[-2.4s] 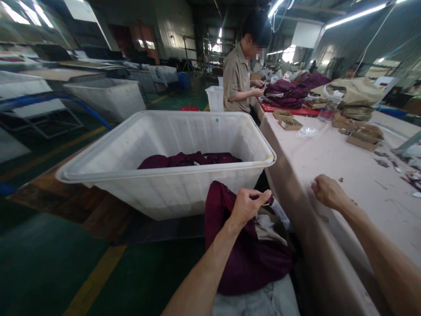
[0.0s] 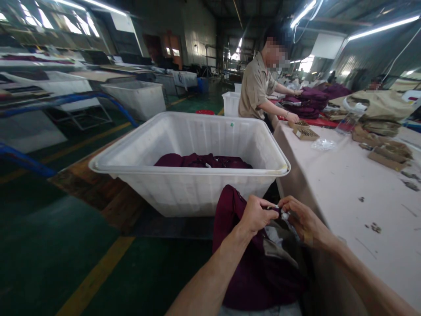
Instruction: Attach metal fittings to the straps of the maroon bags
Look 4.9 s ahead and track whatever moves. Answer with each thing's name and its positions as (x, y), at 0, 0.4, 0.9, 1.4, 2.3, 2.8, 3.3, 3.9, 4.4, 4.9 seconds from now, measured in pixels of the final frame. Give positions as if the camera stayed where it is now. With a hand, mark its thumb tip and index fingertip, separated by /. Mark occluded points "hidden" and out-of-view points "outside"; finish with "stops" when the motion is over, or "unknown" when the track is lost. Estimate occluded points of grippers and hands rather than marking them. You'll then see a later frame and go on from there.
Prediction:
maroon bag with white-wrapped strap: (257, 259) (255, 262) (259, 263) (260, 263) (267, 268) (264, 272) (262, 270) (265, 272) (239, 251) (226, 243)
small metal fitting: (280, 210) (279, 210) (285, 213) (287, 215) (290, 215) (289, 217) (289, 222) hidden hidden hidden
left hand: (279, 216)/(280, 212) (280, 216)/(281, 212) (282, 219)/(286, 214) (288, 222)/(287, 216) (286, 222)/(289, 217) (288, 224)/(287, 218) (287, 231)/(286, 225) (286, 231)/(285, 227) (283, 240)/(282, 233) (283, 256)/(286, 243)
right hand: (289, 218)/(285, 217) (289, 217)/(285, 217) (288, 218)/(290, 222) (292, 224)/(294, 224) (294, 225)/(295, 219) (294, 227)/(294, 219) (299, 235)/(293, 225) (297, 234)/(290, 224) (293, 244)/(280, 237) unknown

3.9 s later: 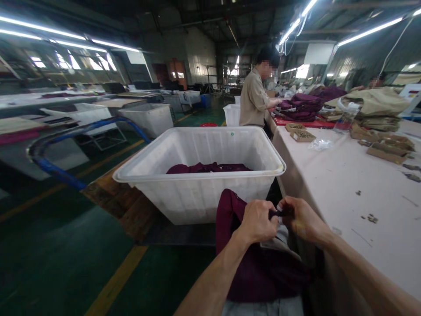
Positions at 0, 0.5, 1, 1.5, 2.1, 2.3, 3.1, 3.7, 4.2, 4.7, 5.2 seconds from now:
maroon bag with white-wrapped strap: (260, 256) (236, 239) (225, 233) (226, 237) (252, 264) (261, 261) (259, 227) (255, 233) (259, 239) (260, 244) (256, 239)
small metal fitting: hidden hidden hidden hidden hidden hidden hidden hidden (362, 209) (342, 204) (306, 211)
left hand: (276, 220)/(277, 217) (274, 229)/(274, 223) (274, 241)/(277, 230) (274, 228)/(275, 217) (283, 219)/(283, 212) (285, 215)/(286, 213) (306, 208)/(307, 208) (304, 218)/(307, 213) (306, 220)/(308, 215) (304, 223)/(305, 217) (302, 223)/(304, 219)
right hand: (288, 223)/(281, 215) (282, 230)/(272, 226) unknown

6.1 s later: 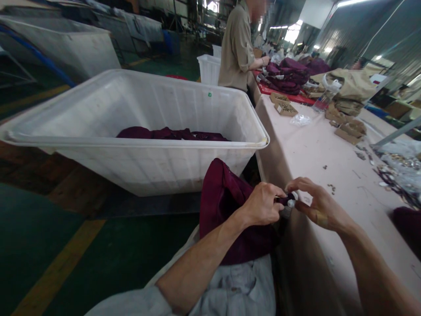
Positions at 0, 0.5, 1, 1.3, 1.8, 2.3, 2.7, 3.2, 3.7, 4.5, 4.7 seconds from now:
maroon bag with white-wrapped strap: (237, 218) (237, 218) (237, 221) (236, 223) (237, 223) (239, 225) (245, 227) (235, 232) (260, 248) (275, 264) (290, 272)
left hand: (282, 208)/(289, 206) (282, 211)/(287, 195) (277, 208)/(276, 194) (272, 213)/(276, 199) (272, 212)/(274, 199) (279, 207)/(272, 208) (261, 180)/(254, 187) (213, 157)/(213, 168) (252, 168)/(240, 153) (248, 90)/(236, 64) (241, 141)/(262, 117)
right hand: (294, 202)/(290, 195) (295, 208)/(287, 205) (285, 205)/(284, 208) (281, 212)/(278, 212) (278, 211)/(276, 211) (282, 211)/(278, 201) (284, 224)/(278, 212) (299, 200)/(294, 190) (360, 187)/(355, 168) (329, 192)/(316, 180) (339, 193)/(317, 189)

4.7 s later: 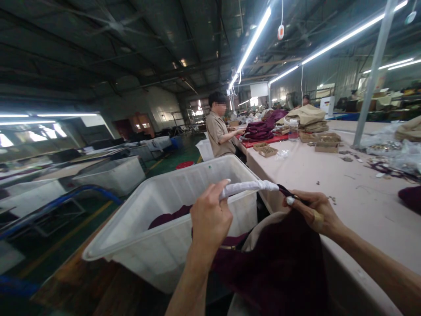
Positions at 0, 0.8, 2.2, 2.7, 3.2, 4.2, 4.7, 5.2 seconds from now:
maroon bag with white-wrapped strap: (276, 263) (279, 259) (274, 218) (279, 215) (281, 214) (288, 215) (277, 247) (280, 253)
small metal fitting: hidden hidden hidden hidden hidden (311, 173) (297, 194) (286, 214)
left hand: (223, 197)/(228, 183) (277, 208)/(280, 213) (276, 207)/(283, 216) (276, 204)/(282, 213) (275, 204)/(281, 214) (280, 204)/(285, 210) (279, 214)/(284, 216) (283, 219)/(287, 214)
right hand: (290, 202)/(285, 204) (296, 212)/(295, 221) (308, 176)/(312, 176) (310, 177)/(313, 178) (309, 178)/(312, 178) (307, 175)/(311, 175) (302, 197)/(302, 197) (294, 220)/(289, 218)

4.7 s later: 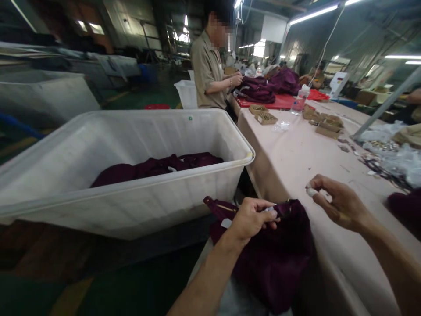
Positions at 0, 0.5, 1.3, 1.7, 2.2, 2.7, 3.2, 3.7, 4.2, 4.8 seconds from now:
maroon bag with white-wrapped strap: (271, 253) (273, 260) (273, 258) (274, 257) (268, 249) (273, 250) (274, 253) (276, 264) (275, 278) (275, 272)
small metal fitting: (307, 187) (289, 210) (293, 209) hidden hidden hidden hidden hidden hidden hidden
small metal fitting: hidden hidden hidden hidden hidden hidden hidden (336, 192) (329, 194) (296, 219)
left hand: (284, 211)/(285, 211) (289, 221)/(289, 210) (290, 225)/(291, 212) (286, 225)/(293, 217) (283, 211)/(277, 227) (284, 211)/(283, 216) (286, 212)/(284, 214) (288, 226)/(287, 221) (296, 228)/(290, 229) (295, 232)/(288, 227)
right hand: (314, 193)/(314, 192) (299, 220)/(293, 217) (297, 217)/(303, 221) (300, 221)/(294, 207) (290, 218)/(294, 223) (342, 186)/(343, 189) (328, 187)/(334, 191) (335, 198)/(341, 202) (329, 202)/(336, 206) (305, 229)/(305, 231)

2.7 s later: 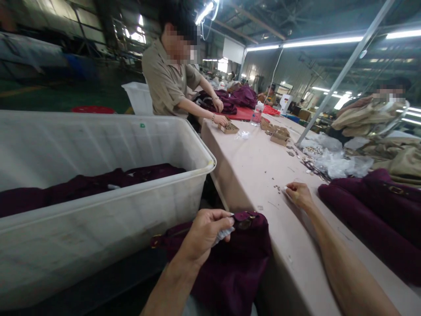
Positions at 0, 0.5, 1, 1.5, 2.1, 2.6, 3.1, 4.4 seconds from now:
maroon bag with white-wrapped strap: (227, 262) (228, 264) (230, 276) (228, 291) (230, 285) (229, 283) (232, 280) (236, 287)
small metal fitting: hidden hidden (285, 194) (279, 196) (248, 225) (247, 225) hidden hidden
left hand: (237, 219)/(237, 224) (238, 220)/(238, 222) (239, 233)/(241, 229) (246, 233)/(244, 235) (246, 237)/(243, 234) (245, 237)/(243, 235) (246, 247)/(248, 239) outside/(231, 258)
right hand: (288, 188)/(289, 191) (279, 190)/(284, 193) (285, 199)/(289, 202) (279, 204)/(284, 206) (256, 232)/(256, 234) (252, 233)/(256, 234) (252, 240)/(253, 233) unknown

